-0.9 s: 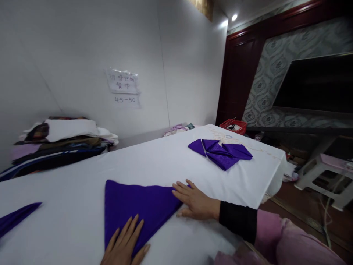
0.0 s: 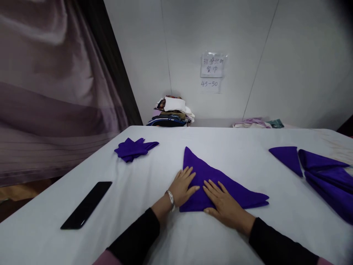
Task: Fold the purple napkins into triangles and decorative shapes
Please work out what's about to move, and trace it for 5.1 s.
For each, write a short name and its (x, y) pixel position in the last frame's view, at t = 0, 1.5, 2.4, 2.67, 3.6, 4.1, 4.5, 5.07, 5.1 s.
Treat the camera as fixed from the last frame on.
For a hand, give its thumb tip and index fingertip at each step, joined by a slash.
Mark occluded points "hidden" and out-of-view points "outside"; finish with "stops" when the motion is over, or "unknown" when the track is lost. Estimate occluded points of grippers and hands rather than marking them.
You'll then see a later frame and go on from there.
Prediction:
left hand: (199, 187)/(197, 173) (192, 194)/(189, 177) (197, 238)/(192, 205) (197, 241)/(192, 205) (187, 225)/(192, 208) (192, 238)/(192, 207) (193, 235)/(192, 206) (188, 223)/(188, 203) (188, 222)/(188, 203)
right hand: (206, 211)/(201, 187) (206, 215)/(202, 187) (182, 198)/(179, 179) (170, 181)/(172, 168) (178, 147)/(182, 142) (175, 171)/(176, 160) (186, 219)/(186, 190) (259, 199)/(253, 183) (264, 197)/(256, 184)

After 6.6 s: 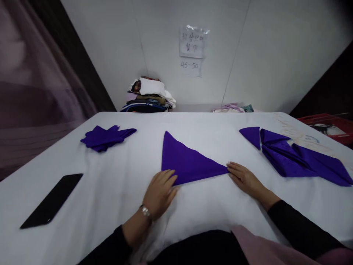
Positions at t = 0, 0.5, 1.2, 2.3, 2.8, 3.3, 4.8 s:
purple triangular napkin: (185, 162) (185, 164) (186, 166) (193, 170) (190, 172) (190, 171) (189, 161)
left hand: (179, 187)/(179, 178) (202, 200)/(195, 176) (172, 193)/(175, 182) (210, 201)/(209, 184) (231, 187)/(228, 186) (226, 191)/(224, 186) (167, 192)/(169, 192)
right hand: (231, 175)/(226, 169) (233, 181)/(228, 169) (232, 177)/(227, 170) (249, 188)/(239, 184) (243, 190)/(234, 180) (237, 183)/(230, 180) (192, 131)/(195, 133)

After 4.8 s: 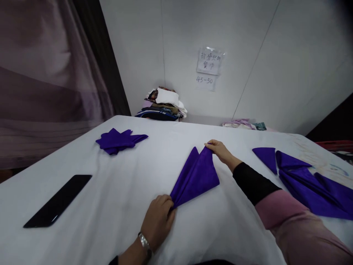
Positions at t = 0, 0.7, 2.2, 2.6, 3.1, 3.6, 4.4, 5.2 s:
left hand: (173, 209)/(175, 210) (168, 204)/(169, 210) (161, 176)/(162, 180) (161, 175)/(161, 179) (163, 172)/(162, 173) unknown
right hand: (205, 145)/(208, 147) (191, 149)/(194, 150) (216, 162)/(216, 160) (218, 162)/(217, 160) (217, 162)/(217, 160) (217, 160)/(216, 158) (197, 178)/(195, 164) (218, 163)/(218, 162)

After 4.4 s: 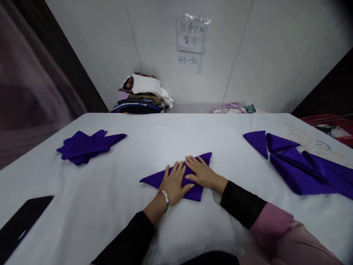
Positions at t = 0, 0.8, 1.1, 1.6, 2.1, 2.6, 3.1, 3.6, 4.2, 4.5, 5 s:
right hand: (185, 178)/(183, 161) (208, 156)/(208, 155) (209, 157)/(209, 157) (208, 157)/(208, 156) (208, 157)/(208, 156) (207, 155)/(208, 156) (196, 169)/(193, 156) (195, 172)/(193, 159) stops

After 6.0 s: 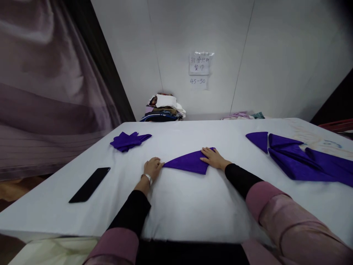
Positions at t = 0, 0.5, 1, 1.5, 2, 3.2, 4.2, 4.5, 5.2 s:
purple triangular napkin: (193, 163) (193, 163) (193, 163) (193, 163) (196, 160) (188, 141) (190, 174) (191, 173) (182, 174)
left hand: (162, 162)/(161, 167) (190, 165)/(187, 157) (190, 166)/(185, 157) (190, 166)/(185, 157) (190, 166)/(186, 157) (172, 152)/(174, 152) (204, 198)/(205, 189) (203, 196)/(203, 192) (191, 198)/(187, 181)

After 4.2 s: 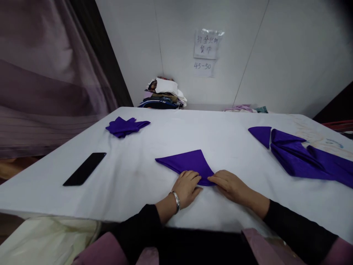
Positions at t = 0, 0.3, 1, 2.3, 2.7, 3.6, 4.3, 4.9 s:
purple triangular napkin: (189, 164) (190, 164) (180, 164) (177, 164) (177, 164) (178, 164) (177, 161) (181, 156)
left hand: (201, 189)/(203, 180) (200, 186)/(201, 182) (189, 188)/(186, 171) (186, 193)/(185, 183) (172, 174)/(173, 169) (166, 169)/(167, 161) (160, 165)/(167, 160) (166, 156)/(168, 158)
right hand: (217, 183)/(206, 179) (213, 178)/(205, 171) (180, 162)/(175, 152) (163, 161)/(156, 154) (163, 161)/(156, 152) (186, 160)/(183, 151) (192, 157)/(182, 155) (197, 158)/(192, 154)

